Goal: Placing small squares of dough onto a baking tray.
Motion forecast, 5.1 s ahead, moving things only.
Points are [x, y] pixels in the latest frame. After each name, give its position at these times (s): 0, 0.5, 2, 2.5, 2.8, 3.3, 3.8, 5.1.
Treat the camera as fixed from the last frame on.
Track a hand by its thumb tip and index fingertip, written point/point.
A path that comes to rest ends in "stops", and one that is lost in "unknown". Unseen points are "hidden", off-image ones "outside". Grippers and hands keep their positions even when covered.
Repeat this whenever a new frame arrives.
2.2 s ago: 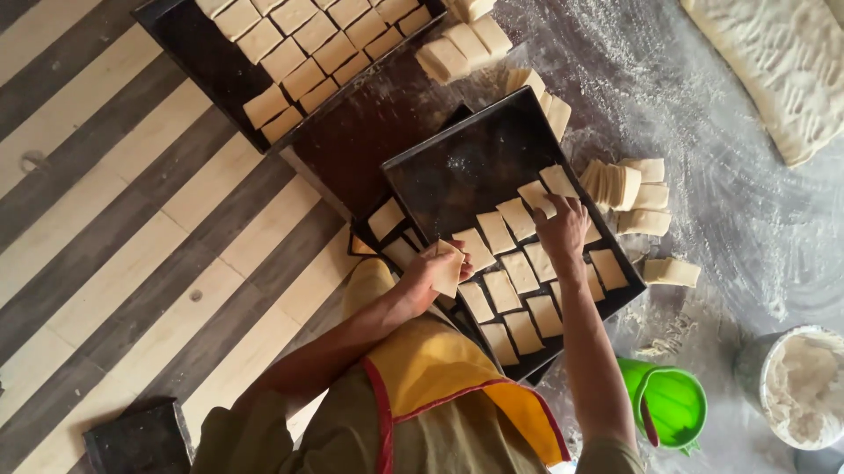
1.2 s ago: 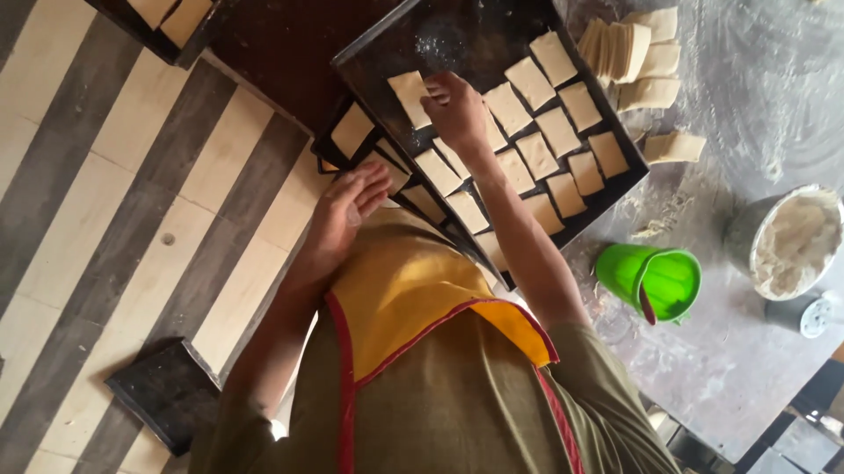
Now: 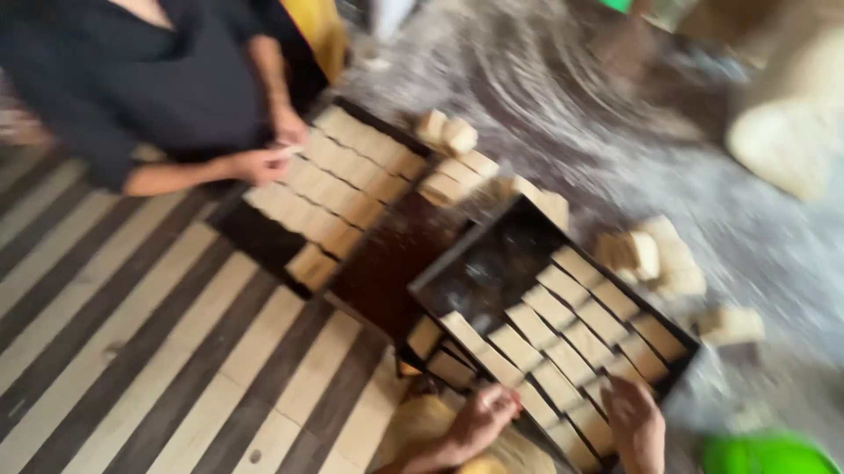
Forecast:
stack of dough squares: [729, 327] [729, 327] [672, 331] [534, 381] [495, 374] [458, 353] [424, 325] [400, 339]
flat dough square: hidden hidden hidden hidden hidden hidden [493, 311] [464, 308]
left hand: [515, 405]/[520, 406] [538, 408]/[543, 404] [548, 380]/[553, 374] [518, 338]/[561, 351] [487, 357]/[509, 358] [468, 352]/[472, 328] [419, 319]/[431, 297] [397, 329]/[406, 306]
right hand: [607, 398]/[609, 383] [721, 359]/[726, 346] [670, 345]/[687, 312] [548, 382]/[532, 347] [509, 366]/[513, 340] [480, 350]/[485, 342] [504, 319]/[505, 306] [500, 301]/[498, 286]

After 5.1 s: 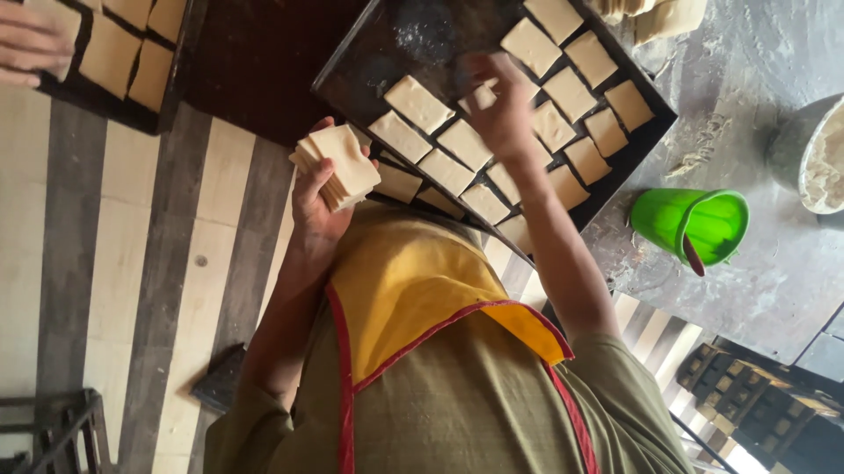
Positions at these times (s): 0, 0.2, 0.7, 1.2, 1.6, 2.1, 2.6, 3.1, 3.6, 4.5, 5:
stack of dough squares: [335, 166] [358, 171] [406, 201] [401, 222] [358, 217] [315, 203] [333, 192] [367, 188] [377, 175] [370, 150] [368, 154]
flat dough square: hidden hidden hidden [526, 192] [441, 63] [428, 58] [438, 66] stops
left hand: [330, 162]/[332, 117] [346, 175]/[352, 151] [411, 199]/[415, 186] [408, 221]/[404, 177] [353, 215]/[355, 172] [307, 202]/[313, 161] [328, 188]/[335, 147] [365, 183]/[369, 144] [380, 171]/[381, 126] [372, 145]/[371, 109] [373, 149]/[370, 113]
right hand: [466, 88]/[464, 65] [471, 113]/[467, 111] [423, 202]/[420, 182] [519, 163]/[522, 154] [447, 41]/[453, 19] [439, 73]/[444, 27] [494, 90]/[497, 72] [439, 82]/[450, 41] [427, 128]/[427, 99] outside outside

